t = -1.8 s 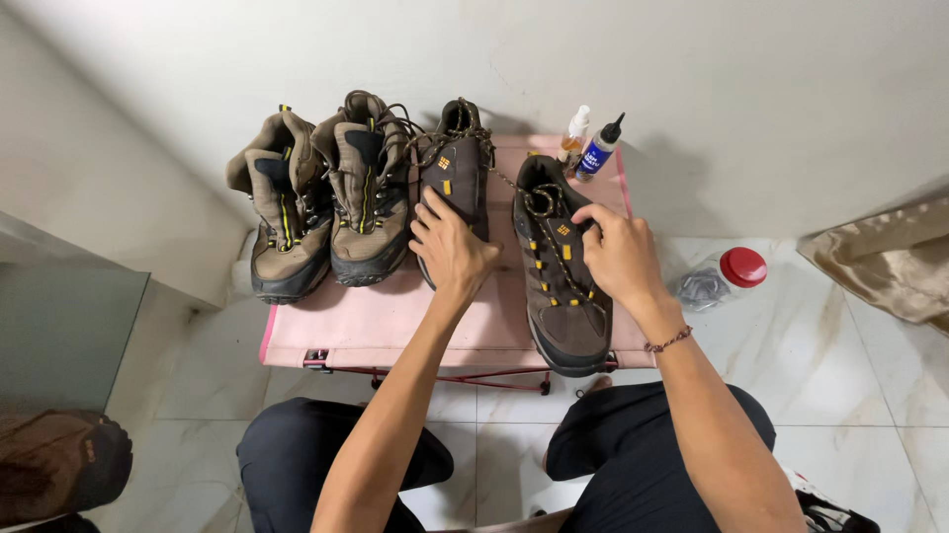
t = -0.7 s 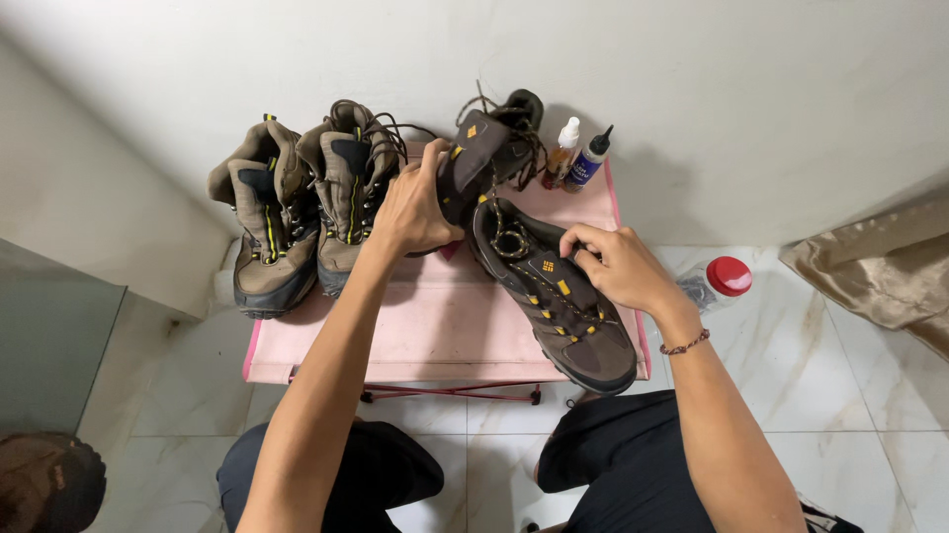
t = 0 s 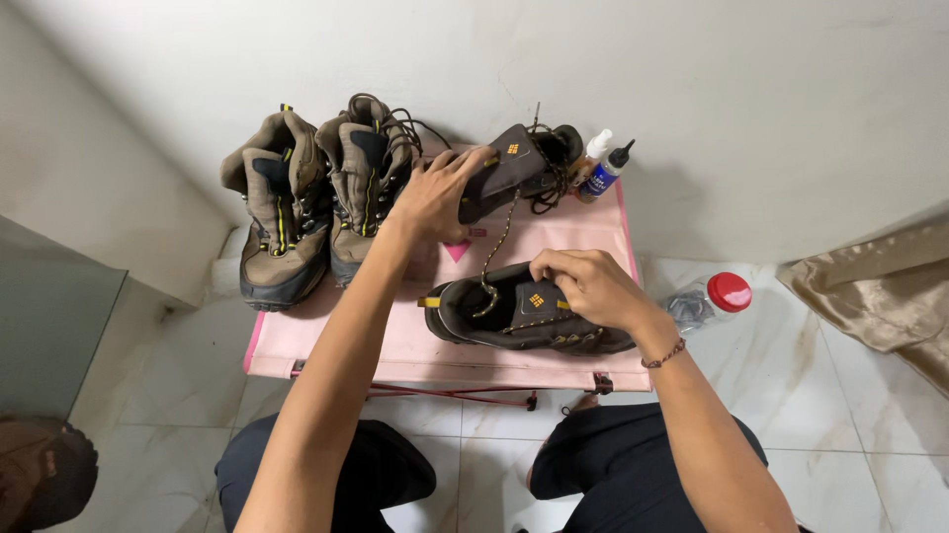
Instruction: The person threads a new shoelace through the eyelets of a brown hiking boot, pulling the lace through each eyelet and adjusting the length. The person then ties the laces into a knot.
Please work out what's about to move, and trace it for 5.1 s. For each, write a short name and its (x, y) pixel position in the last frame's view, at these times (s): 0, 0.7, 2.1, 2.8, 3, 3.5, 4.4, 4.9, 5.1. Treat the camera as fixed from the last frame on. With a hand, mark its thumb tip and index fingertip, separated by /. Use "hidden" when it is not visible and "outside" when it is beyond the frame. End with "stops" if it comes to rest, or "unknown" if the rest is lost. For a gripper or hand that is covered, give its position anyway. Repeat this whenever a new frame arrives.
brown hiking shoe with yellow loops: (526, 311) (515, 293) (527, 291) (527, 291) (527, 291) (527, 291) (521, 294) (527, 281) (528, 283)
brown speckled shoelace: (491, 281) (478, 250) (461, 323) (463, 284) (496, 336) (467, 365) (496, 347) (514, 344) (516, 341)
left hand: (468, 232)/(492, 153) (468, 268)/(461, 274) (499, 269)/(486, 279) (443, 306)/(448, 276) (454, 365)/(484, 336) (462, 325)/(450, 327) (513, 312)/(517, 284) (513, 297)/(514, 270) (521, 302)/(527, 279)
right hand: (556, 272)/(536, 277) (530, 260)/(516, 265) (472, 363)/(446, 366) (575, 235)/(551, 208) (622, 210)/(617, 202) (610, 230)/(600, 235) (580, 251)/(573, 229) (592, 251)/(584, 240) (607, 241)/(588, 226)

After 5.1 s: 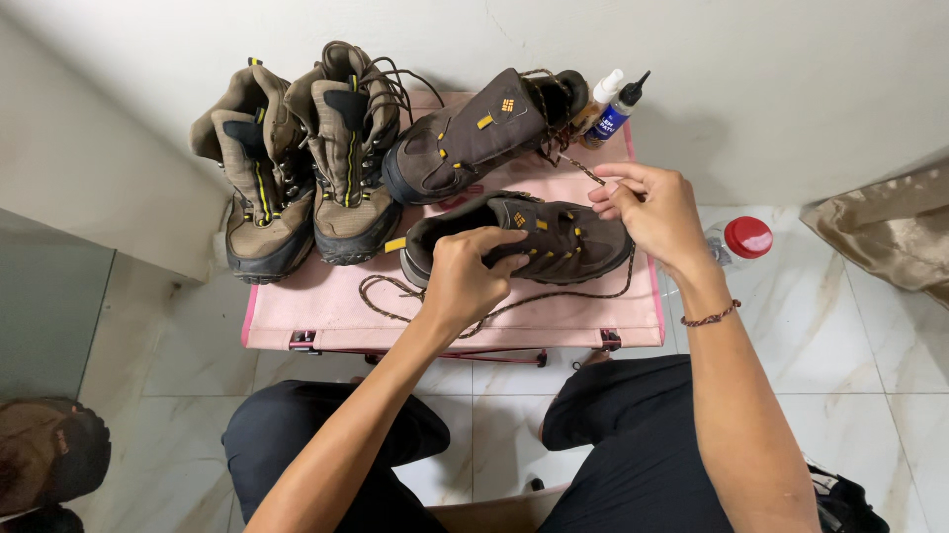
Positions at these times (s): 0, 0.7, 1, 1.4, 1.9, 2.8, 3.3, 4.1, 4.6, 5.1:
brown speckled shoelace: (519, 301) (528, 299) (529, 299) (530, 300) (530, 300) (535, 298) (543, 297) stops
left hand: (522, 259)/(527, 234) (521, 268)/(525, 241) (521, 271)/(527, 243) (522, 272)/(527, 243) (522, 272)/(527, 245) (522, 272)/(528, 246) (524, 274)/(528, 248) stops
right hand: (615, 188)/(594, 172) (597, 226)/(581, 224) (588, 252)/(580, 245) (598, 255)/(596, 253) (587, 263)/(590, 267) (581, 258)/(583, 254) (586, 260)/(586, 257) (579, 242)/(577, 232) (573, 236)/(573, 235) (614, 150)/(611, 152)

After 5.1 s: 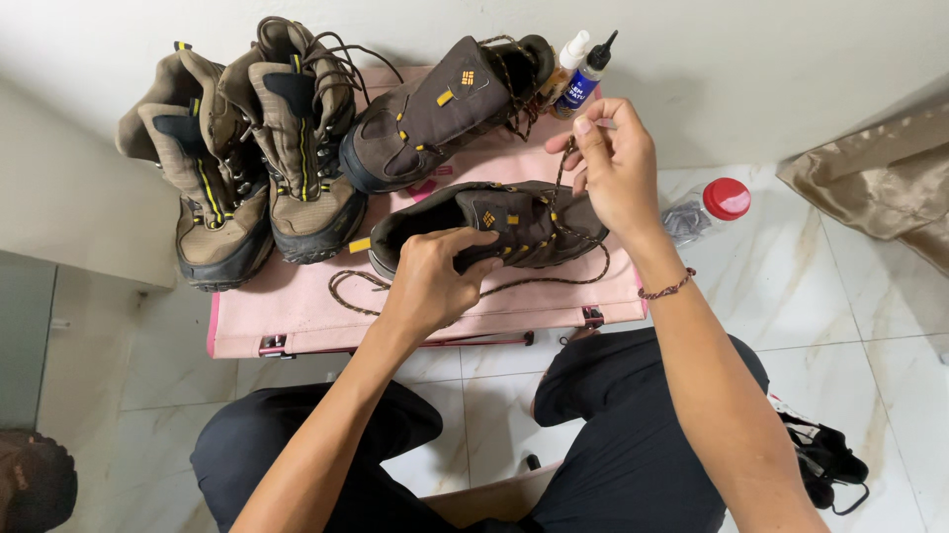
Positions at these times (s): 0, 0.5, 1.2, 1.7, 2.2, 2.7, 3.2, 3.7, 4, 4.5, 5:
brown speckled shoelace: (522, 281) (522, 280) (521, 280) (521, 280) (522, 281) (520, 281) (517, 281) (519, 280) (521, 279) (540, 275) (507, 131)
right hand: (582, 120)/(580, 122) (575, 135)/(567, 130) (562, 201)/(557, 193) (566, 206)/(562, 196) (561, 207)/(559, 196) (551, 202)/(543, 185) (531, 185)/(524, 180) (540, 205)/(540, 167) (539, 186)/(531, 177) (544, 200)/(538, 190) (534, 133)/(530, 135)

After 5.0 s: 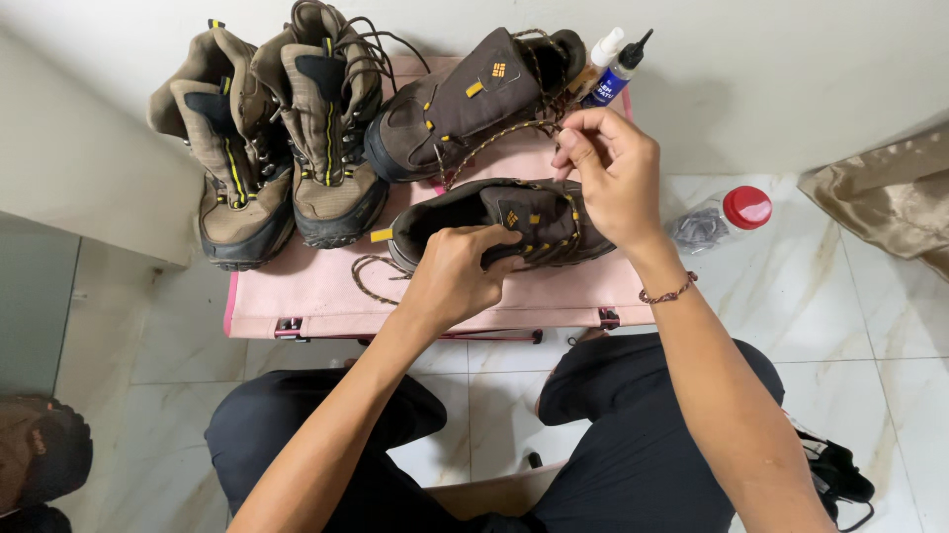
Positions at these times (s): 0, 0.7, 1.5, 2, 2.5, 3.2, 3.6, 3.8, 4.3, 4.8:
brown speckled shoelace: (537, 126) (544, 131) (540, 156) (527, 146) (525, 166) (525, 169) (523, 166) (564, 197) (573, 172) (550, 210)
left hand: (513, 263)/(520, 242) (511, 263)/(518, 242) (512, 261)/(521, 242) (511, 262)/(520, 240) (512, 261)/(519, 240) (514, 262)/(517, 240) (512, 262)/(519, 240) (512, 262)/(519, 241) (514, 260)/(522, 238) (509, 244)/(463, 157)
right hand: (564, 129)/(560, 131) (571, 129)/(564, 128) (556, 177)/(554, 139) (576, 123)/(570, 125) (585, 237)/(568, 219) (599, 240)/(584, 228) (564, 192)/(558, 182) (559, 142)/(557, 141) (562, 215)/(566, 190) (567, 241)/(565, 233)

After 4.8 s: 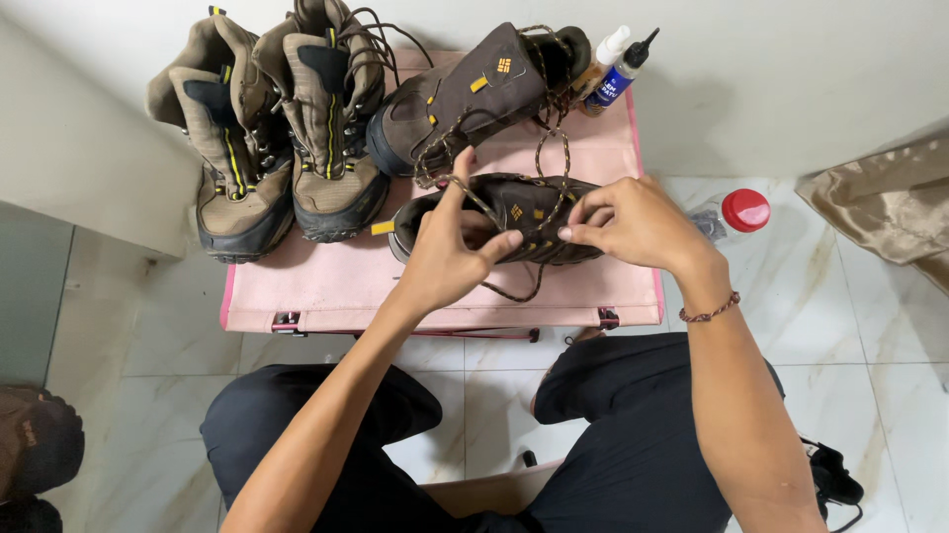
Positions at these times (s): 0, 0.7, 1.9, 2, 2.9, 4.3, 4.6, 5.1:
brown hiking shoe with yellow loops: (513, 219) (513, 222) (523, 218) (526, 218) (514, 221) (497, 204) stops
brown speckled shoelace: (555, 207) (476, 160) (492, 141) (496, 139) (493, 139) (525, 161) stops
left hand: (514, 240)/(468, 152) (392, 169)/(347, 171) (513, 226)/(517, 220) (519, 233)/(528, 226) (548, 245)/(542, 248) (526, 218)/(519, 221) stops
right hand: (571, 239)/(569, 230) (526, 275)/(534, 271) (567, 250)/(558, 280) (608, 201)/(603, 230) (595, 220)/(579, 221) (572, 201)/(566, 197) stops

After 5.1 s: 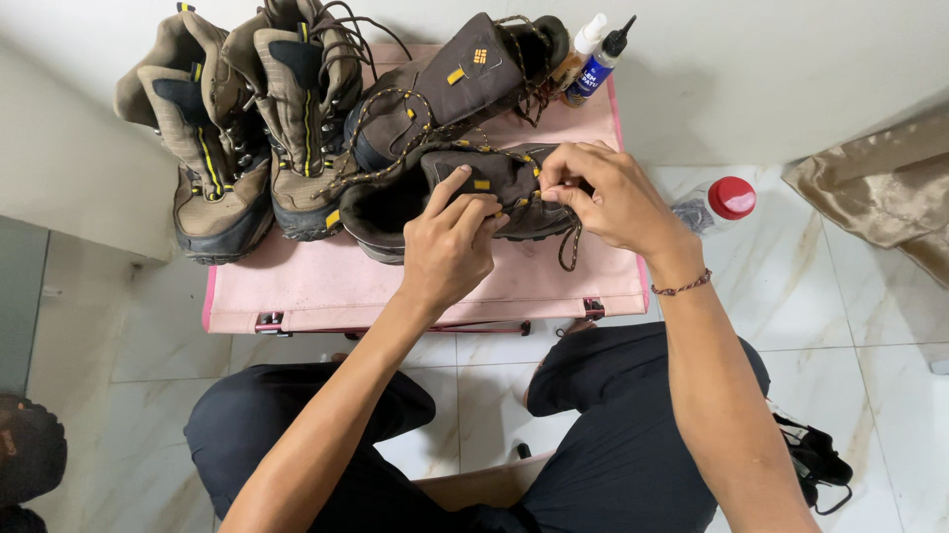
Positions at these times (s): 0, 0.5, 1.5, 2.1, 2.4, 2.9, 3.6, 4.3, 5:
right hand: (544, 194)/(544, 185) (560, 205)/(559, 189) (498, 315)/(491, 310) (569, 187)/(559, 176) (559, 182)/(551, 174) (556, 183)/(545, 179) (554, 192)/(544, 172) (540, 207)/(533, 189) (529, 197)/(536, 194)

